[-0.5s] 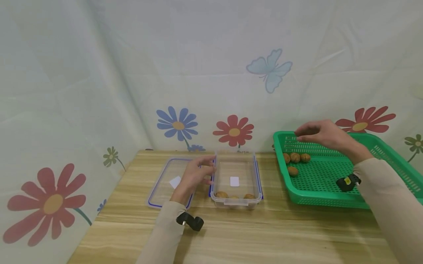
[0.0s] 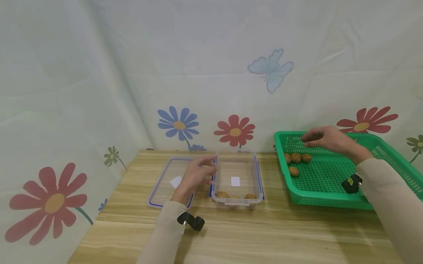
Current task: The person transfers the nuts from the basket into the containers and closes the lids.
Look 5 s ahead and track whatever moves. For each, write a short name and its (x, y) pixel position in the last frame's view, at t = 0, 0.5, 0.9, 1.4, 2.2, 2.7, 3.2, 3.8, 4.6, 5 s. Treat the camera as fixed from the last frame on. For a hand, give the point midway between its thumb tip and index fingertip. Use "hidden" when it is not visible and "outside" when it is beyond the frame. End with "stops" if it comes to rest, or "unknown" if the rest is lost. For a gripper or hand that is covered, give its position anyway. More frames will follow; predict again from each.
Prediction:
brown walnut: (307, 158) (307, 158) (307, 158) (307, 158) (307, 158) (307, 158) (307, 157) (304, 147) (290, 138) (276, 143)
right hand: (297, 142) (300, 147) (301, 150) (299, 154) (301, 157) (302, 158) (299, 156) (298, 147) (284, 139) (272, 143)

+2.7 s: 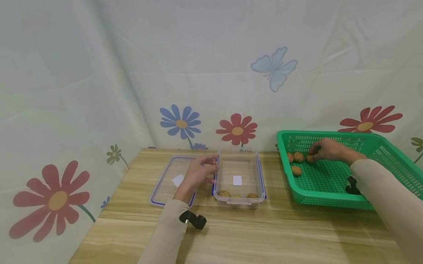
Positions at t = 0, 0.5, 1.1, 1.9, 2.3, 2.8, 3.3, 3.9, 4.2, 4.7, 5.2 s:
brown walnut: (310, 158) (309, 157) (307, 146) (293, 137) (279, 141) (260, 150) (246, 158) (232, 171) (230, 176) (229, 181) (228, 184)
right hand: (304, 157) (302, 155) (300, 146) (287, 138) (275, 142) (257, 150) (243, 158) (228, 170) (225, 174) (224, 179) (223, 182)

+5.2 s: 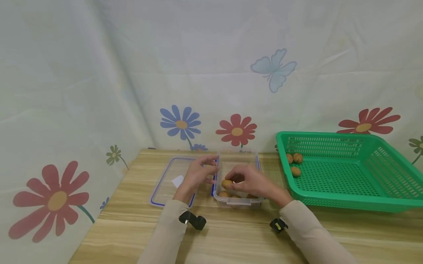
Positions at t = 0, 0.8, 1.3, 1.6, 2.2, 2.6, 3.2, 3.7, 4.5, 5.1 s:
right hand: (223, 183) (222, 186) (222, 186) (222, 185) (227, 175) (237, 164) (259, 146) (277, 137) (289, 137) (293, 144)

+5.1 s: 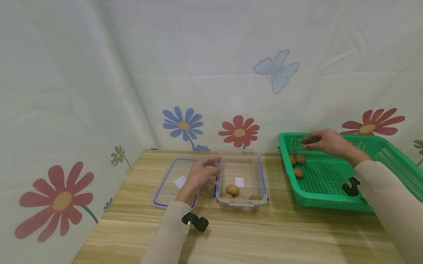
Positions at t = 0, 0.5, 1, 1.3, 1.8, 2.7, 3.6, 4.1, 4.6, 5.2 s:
brown walnut: (301, 159) (301, 159) (301, 159) (300, 159) (302, 161) (299, 145) (285, 141) (272, 150) (257, 162) (248, 172)

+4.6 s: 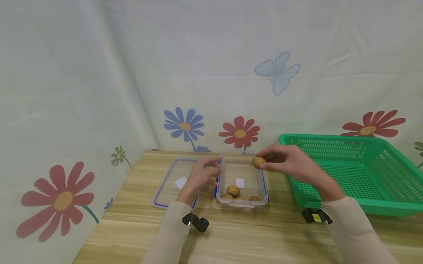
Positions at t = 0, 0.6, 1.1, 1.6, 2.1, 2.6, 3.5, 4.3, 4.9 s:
brown walnut: (258, 162) (249, 173) (246, 181) (244, 190) (242, 192) (243, 193) stops
right hand: (254, 162) (244, 172) (240, 181) (237, 187) (236, 190) (236, 190) (243, 176) (266, 150) (283, 142)

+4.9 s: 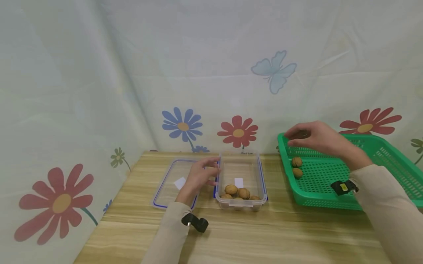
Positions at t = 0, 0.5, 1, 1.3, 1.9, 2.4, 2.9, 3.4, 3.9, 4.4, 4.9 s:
brown walnut: (297, 172) (297, 172) (297, 172) (297, 172) (297, 172) (298, 172) (297, 171) (297, 162) (297, 151) (292, 145) (273, 150)
right hand: (281, 141) (288, 141) (290, 148) (291, 153) (291, 165) (290, 168) (289, 167) (290, 162) (289, 152) (285, 147) (268, 153)

